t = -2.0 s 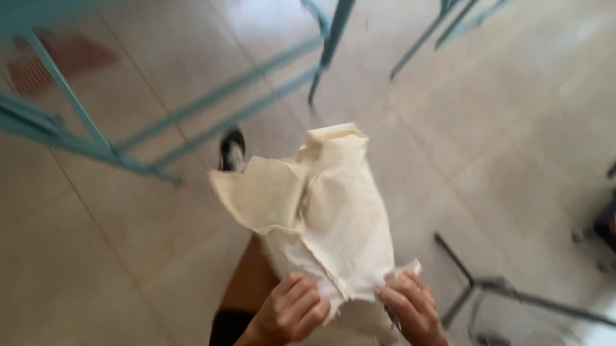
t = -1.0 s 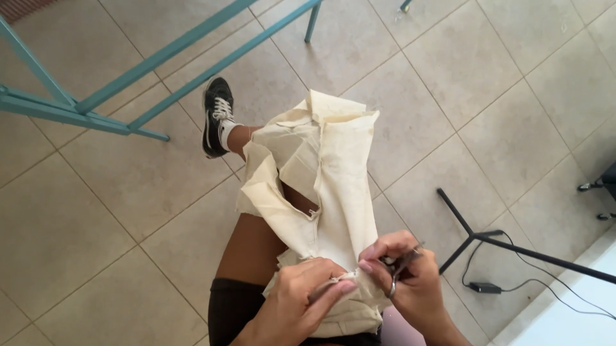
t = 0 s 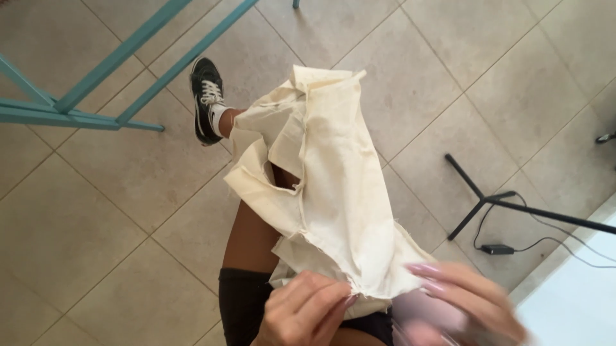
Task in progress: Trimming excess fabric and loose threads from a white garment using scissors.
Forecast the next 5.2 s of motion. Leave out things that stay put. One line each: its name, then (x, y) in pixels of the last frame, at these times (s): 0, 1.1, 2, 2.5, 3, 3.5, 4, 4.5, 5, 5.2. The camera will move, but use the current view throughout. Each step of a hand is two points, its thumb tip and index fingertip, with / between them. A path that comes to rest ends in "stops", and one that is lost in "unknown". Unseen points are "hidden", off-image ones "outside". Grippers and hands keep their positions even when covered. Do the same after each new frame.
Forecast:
cream-white fabric garment: (322, 192) (327, 199) (332, 262) (337, 260) (343, 254) (330, 239) (313, 241) (319, 238) (311, 252) (314, 249)
small metal scissors: hidden (439, 285) (433, 244) (442, 258) (426, 274) (466, 288) (448, 305) (415, 285) (403, 297) (414, 264)
left hand: (351, 294)/(348, 292) (349, 255)/(349, 249) unknown
right hand: (415, 333)/(420, 281) (404, 286)/(406, 272) (403, 237)/(401, 245) (410, 252)/(410, 246) (402, 256)/(424, 236) (423, 270)/(441, 260) (400, 316)/(383, 262) (377, 272)/(382, 265) (355, 290)/(367, 287) (377, 261)/(396, 235)

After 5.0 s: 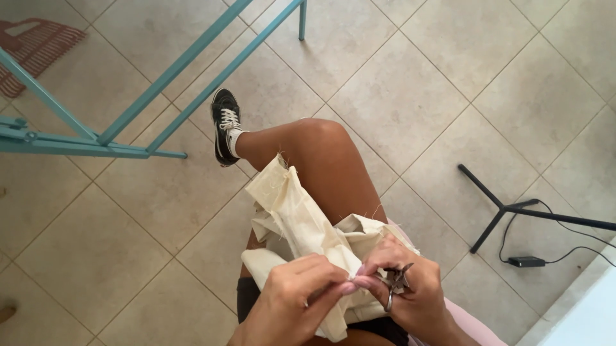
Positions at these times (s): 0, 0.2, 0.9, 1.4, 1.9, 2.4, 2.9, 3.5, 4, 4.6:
cream-white fabric garment: (313, 245) (316, 243) (324, 240) (324, 239) (327, 243) stops
small metal scissors: (398, 283) (410, 255) (409, 317) (408, 314) (406, 311) (406, 311) (404, 303) (421, 292) (449, 281) (428, 291)
left hand: (355, 287)/(346, 290) (364, 279)/(366, 282) (372, 281)/(371, 277) (370, 280)/(372, 278) (372, 284)/(373, 288) (370, 283)/(374, 282) (369, 283)/(376, 284) (376, 285)/(374, 288) (362, 287)/(357, 280) (377, 280)/(380, 277)
right hand: (354, 278)/(364, 275) (376, 255)/(392, 229) (384, 342)/(404, 303) outside/(400, 312) outside/(382, 322) (384, 332)/(399, 304) (384, 315)/(400, 298) (386, 296)/(391, 281) (408, 282)/(409, 278) (400, 334)/(416, 317)

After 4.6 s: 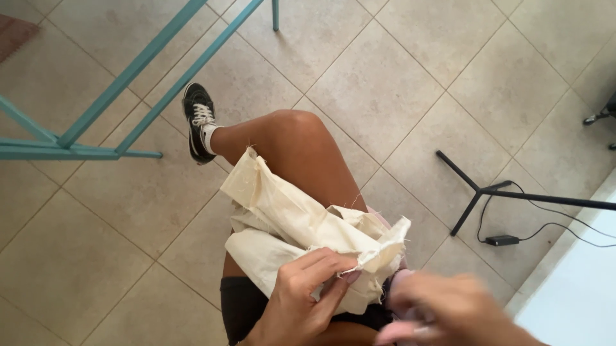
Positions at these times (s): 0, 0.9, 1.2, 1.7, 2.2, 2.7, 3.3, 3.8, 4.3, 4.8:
cream-white fabric garment: (308, 235) (306, 234) (297, 236) (285, 243) (287, 237) (288, 236) (286, 236) (282, 239) (290, 236) (294, 231)
small metal scissors: (408, 279) (389, 290) (409, 269) (411, 258) (425, 300) (397, 279) (424, 277) (397, 253) (442, 272) (383, 282)
left hand: (356, 273)/(360, 270) (359, 275)/(364, 278) (362, 281)/(363, 279) (351, 305)/(339, 284) (348, 273)/(353, 268) (347, 271)/(352, 268) (348, 273)/(350, 267) (326, 283)/(324, 279) (341, 270)/(340, 262) (338, 268)/(341, 265)
right hand: (382, 324)/(398, 306) (369, 318)/(382, 301) (381, 288)/(379, 258) (370, 269)/(379, 264) (393, 295)/(406, 292) (375, 301)/(395, 279) (379, 291)/(374, 252) (356, 260)/(368, 262) (392, 268)/(395, 268) (358, 314)/(383, 286)

